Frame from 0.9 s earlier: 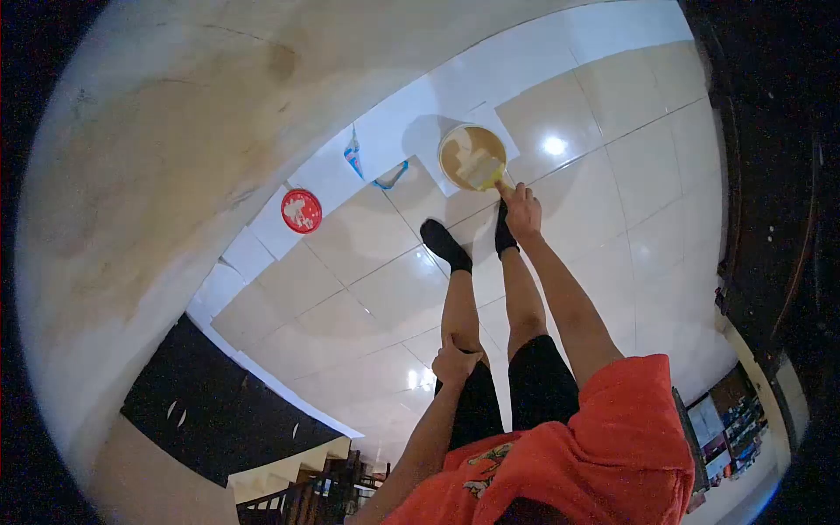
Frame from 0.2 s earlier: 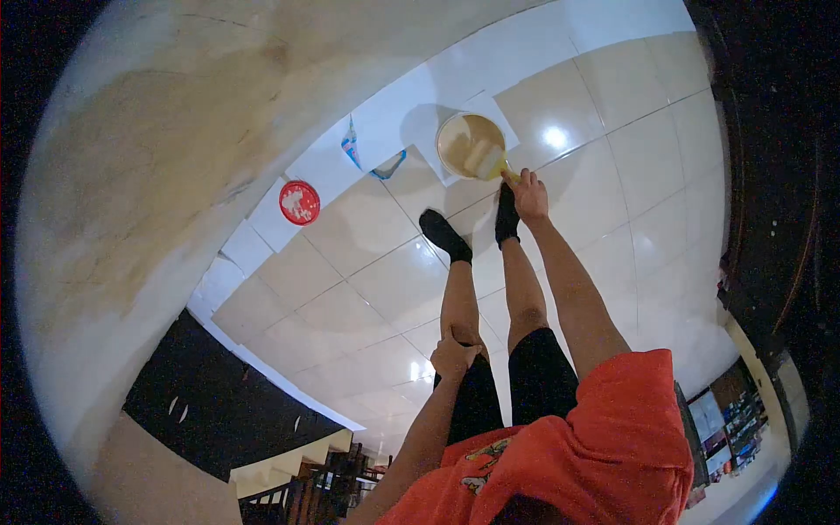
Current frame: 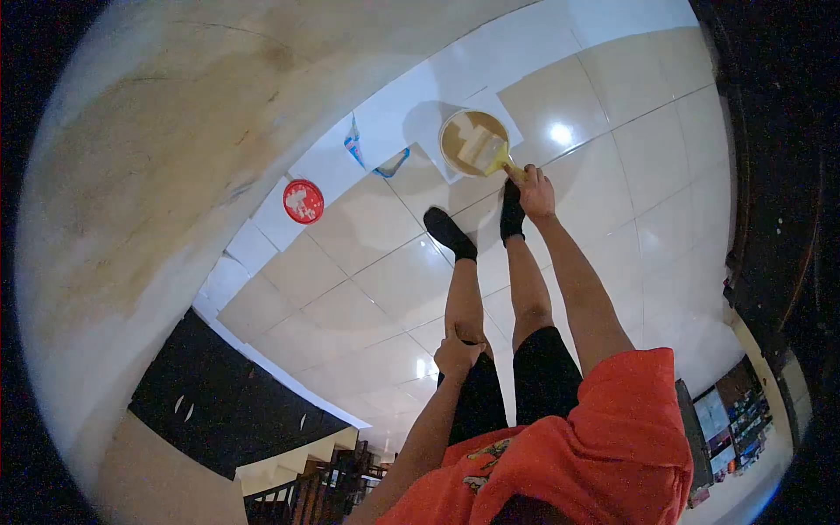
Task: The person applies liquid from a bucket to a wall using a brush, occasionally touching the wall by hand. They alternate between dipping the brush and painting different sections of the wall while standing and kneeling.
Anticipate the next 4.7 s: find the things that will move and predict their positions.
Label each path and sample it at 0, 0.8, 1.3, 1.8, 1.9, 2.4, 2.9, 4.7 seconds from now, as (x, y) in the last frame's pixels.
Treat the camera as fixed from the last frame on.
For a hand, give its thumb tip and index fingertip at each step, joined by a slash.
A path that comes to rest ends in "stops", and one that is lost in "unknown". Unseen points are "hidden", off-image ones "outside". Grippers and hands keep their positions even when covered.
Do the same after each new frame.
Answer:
wide paintbrush with yellow handle: (492, 155) (498, 160) (493, 157) (498, 156) (496, 152) (489, 162) (491, 159) (173, 266)
left hand: (483, 347)/(450, 327) (487, 345)/(450, 325) (483, 342)/(449, 317) (477, 340)/(447, 319) (474, 341)/(444, 319) (460, 351)/(435, 329) (464, 357)/(440, 336) (248, 432)/(252, 423)
right hand: (525, 184)/(506, 164) (531, 187)/(511, 166) (511, 177)/(508, 169) (513, 178)/(510, 168) (513, 178)/(511, 167) (505, 188)/(501, 170) (502, 188)/(506, 179) (207, 306)/(217, 285)

